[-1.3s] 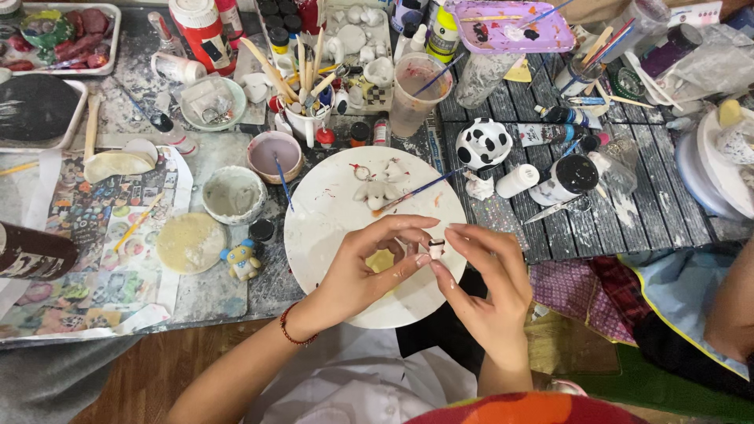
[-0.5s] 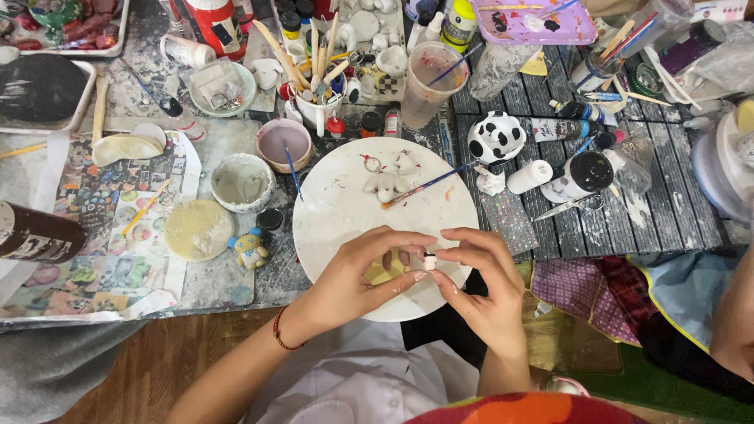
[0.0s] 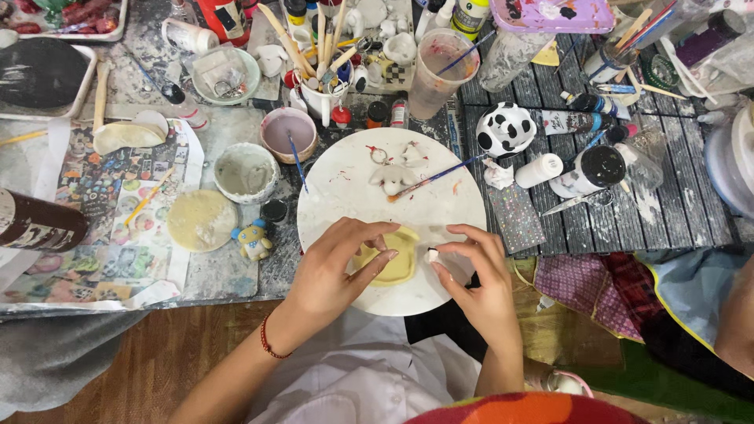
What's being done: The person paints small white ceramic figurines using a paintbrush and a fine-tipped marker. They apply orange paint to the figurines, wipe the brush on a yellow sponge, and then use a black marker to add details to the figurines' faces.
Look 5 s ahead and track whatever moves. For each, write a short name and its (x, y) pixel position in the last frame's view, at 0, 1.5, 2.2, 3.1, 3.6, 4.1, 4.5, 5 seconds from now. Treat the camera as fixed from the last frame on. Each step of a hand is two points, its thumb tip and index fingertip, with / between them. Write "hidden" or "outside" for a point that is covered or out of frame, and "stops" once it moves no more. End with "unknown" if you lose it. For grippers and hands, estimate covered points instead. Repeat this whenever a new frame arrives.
tiny white figurine with black band: (431, 256) hidden (413, 263) stops
colorful printed paper sheet: (112, 212) (112, 212) (112, 212) (112, 212) (112, 212) (107, 222) (114, 223) (155, 226)
tall brown bottle with white lid: (38, 223) (38, 223) (38, 223) (38, 223) (38, 223) (38, 223) (33, 229) (83, 244)
half-moon beige sponge: (128, 135) (128, 135) (128, 135) (128, 135) (128, 135) (128, 135) (124, 146) (147, 154)
thin yellow sculpting tool: (148, 198) (148, 198) (148, 198) (148, 198) (148, 198) (148, 198) (148, 203) (179, 212)
left hand: (392, 259)/(394, 226) (371, 285)/(367, 264) (332, 319)/(331, 295) (181, 321)/(176, 287) (163, 306)/(157, 285) (159, 334)/(153, 293) (171, 321)/(176, 301) (237, 319)/(236, 318)
right hand: (435, 268)/(442, 248) (389, 267)/(396, 260) (341, 306)/(342, 299) (247, 329)/(238, 313) (247, 336)/(239, 320) (247, 337)/(239, 320) (247, 332)/(239, 314) (257, 305)/(226, 285)

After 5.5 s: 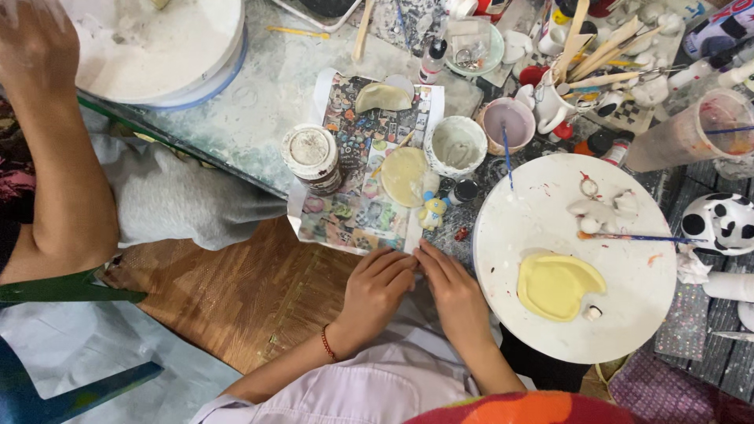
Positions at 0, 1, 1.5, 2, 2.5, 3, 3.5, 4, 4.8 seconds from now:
tall brown bottle with white lid: (315, 160) (319, 171) (330, 178) (388, 197) (348, 203) (285, 167) stops
left hand: (408, 286)/(407, 281) (391, 272)/(389, 258) (381, 258)/(378, 238) (384, 260)/(379, 236) (370, 270)/(367, 263) (371, 280)/(361, 277) (402, 267)/(400, 249) (476, 261)/(487, 249) (590, 187)/(589, 177)
right hand: (431, 280)/(421, 250) (336, 226)/(360, 182) (324, 208)/(350, 164) (365, 222)/(392, 193) (339, 232)/(359, 192) (294, 202)/(310, 164) (399, 235)/(401, 215) (512, 264)/(513, 242) (518, 173)/(522, 165)

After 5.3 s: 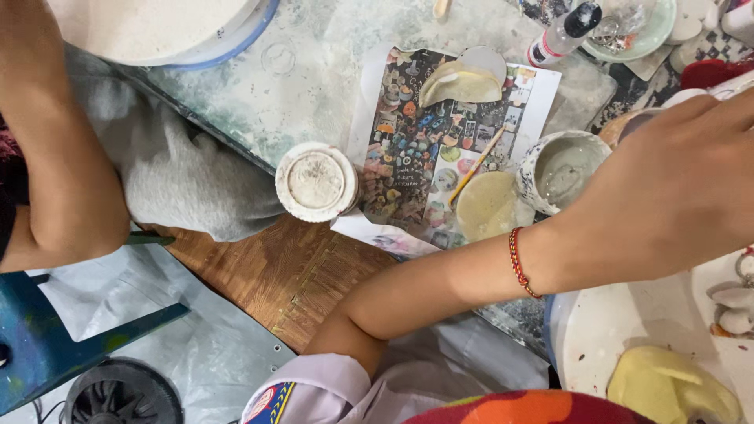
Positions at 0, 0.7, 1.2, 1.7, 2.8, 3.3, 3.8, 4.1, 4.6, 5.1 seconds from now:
left hand: outside/(752, 188) outside outside outside outside outside outside (713, 393)/outside (713, 368)/outside outside
right hand: (588, 159)/(593, 158) outside outside outside outside outside outside outside outside outside

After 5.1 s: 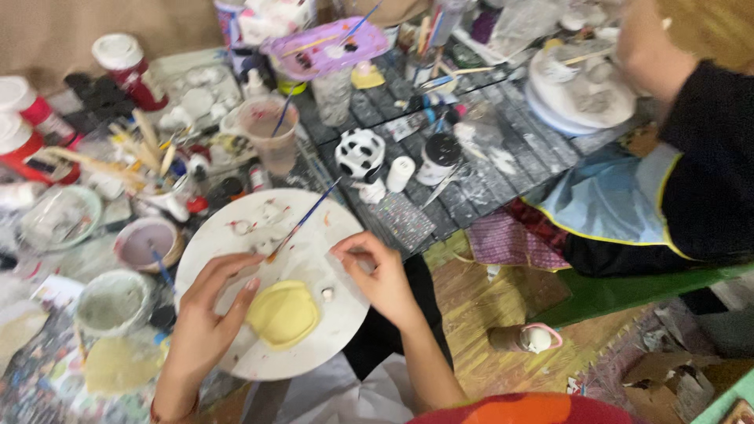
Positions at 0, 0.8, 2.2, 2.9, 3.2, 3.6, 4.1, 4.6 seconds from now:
tiny white figurine with black band: (328, 293) (328, 293) (328, 293) (328, 293) (326, 295) (329, 293) (352, 274) (351, 273)
left hand: (255, 284)/(257, 260) (263, 281)/(267, 256) (285, 358)/(268, 277) (301, 341)/(284, 259) (305, 333)/(289, 257) (301, 321)/(294, 256) (319, 287)/(330, 252) (337, 278)/(351, 259)
right hand: (344, 257)/(341, 251) (341, 255)/(340, 249) (349, 263)/(347, 257) (327, 307)/(331, 287) (325, 310)/(330, 289) (329, 308)/(335, 288) (348, 284)/(361, 263) (344, 282)/(356, 263)

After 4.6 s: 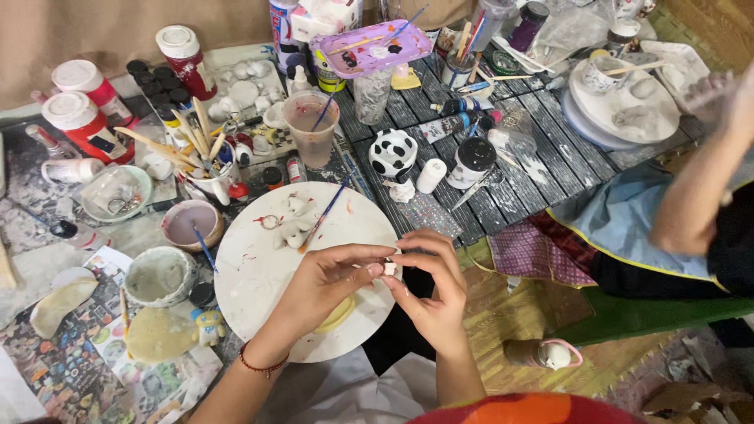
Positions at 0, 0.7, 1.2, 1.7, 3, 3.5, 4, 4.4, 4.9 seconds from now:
tiny white figurine with black band: (390, 267) (381, 269) (379, 271) (317, 243) (300, 265) (299, 279) (306, 289) (318, 301) (325, 305)
shallow yellow clay dish: (333, 311) (333, 311) (333, 311) (333, 311) (333, 311) (333, 311) (305, 301) (273, 273) (302, 226)
blue paintbrush with orange tip: (324, 214) (324, 214) (324, 214) (324, 214) (324, 214) (324, 214) (338, 223) (362, 262) (308, 305)
larger white ceramic figurine: (291, 234) (291, 234) (291, 234) (291, 234) (291, 234) (291, 234) (304, 230) (338, 239) (336, 279)
small white ceramic figurine: (298, 204) (298, 204) (298, 204) (298, 204) (298, 204) (298, 204) (321, 207) (364, 235) (334, 319)
small metal key ring: (269, 221) (269, 221) (269, 221) (269, 221) (269, 221) (269, 221) (292, 211) (345, 216) (362, 297)
white fine-tipped marker: hidden (660, 176) (660, 176) (660, 176) (358, 145) (357, 244) (389, 285) (398, 334) (430, 285)
left hand: (376, 271)/(389, 254) (371, 279)/(381, 259) (369, 281)/(378, 262) (313, 258)/(318, 236) (297, 279)/(300, 254) (299, 295)/(299, 265) (303, 306)/(304, 275) (312, 317)/(316, 289) (320, 322)/(325, 294)
right hand: (383, 276)/(397, 258) (379, 282)/(391, 260) (379, 284)/(389, 262) (394, 235)/(394, 216) (367, 148)/(366, 136) (365, 257)/(351, 237) (389, 286)/(370, 261) (392, 322)/(381, 303) (401, 280)/(403, 272)

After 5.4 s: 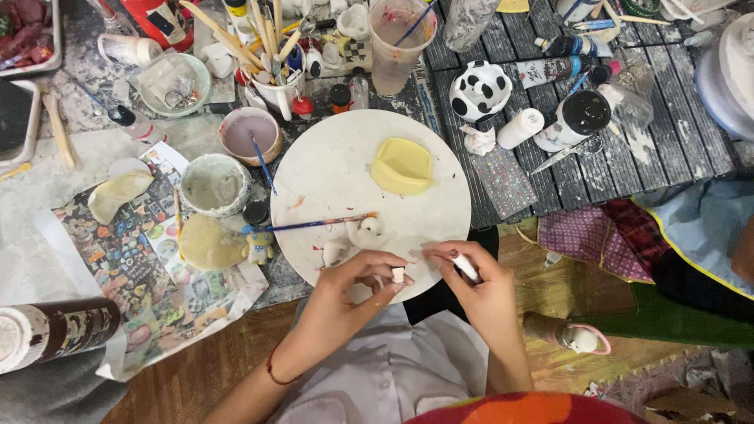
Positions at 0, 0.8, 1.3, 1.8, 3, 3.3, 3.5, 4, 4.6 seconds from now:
white fine-tipped marker: (465, 266) (481, 243) (475, 263) (497, 235) (512, 258) (527, 257) (540, 255) (600, 248) (456, 281)
left hand: (397, 289)/(401, 262) (408, 288)/(415, 268) (412, 288)/(419, 257) (441, 286)/(438, 232) (438, 283)/(445, 252) (455, 293)/(443, 275) (470, 291)/(452, 287) (396, 246)/(406, 222) (350, 218)/(366, 178)
right hand: (438, 263)/(439, 247) (466, 253)/(462, 237) (483, 253)/(455, 244) (503, 238)/(471, 233) (495, 262)/(479, 254) (516, 259)/(495, 260) (534, 252)/(510, 260) (586, 233)/(570, 218) (404, 296)/(442, 276)

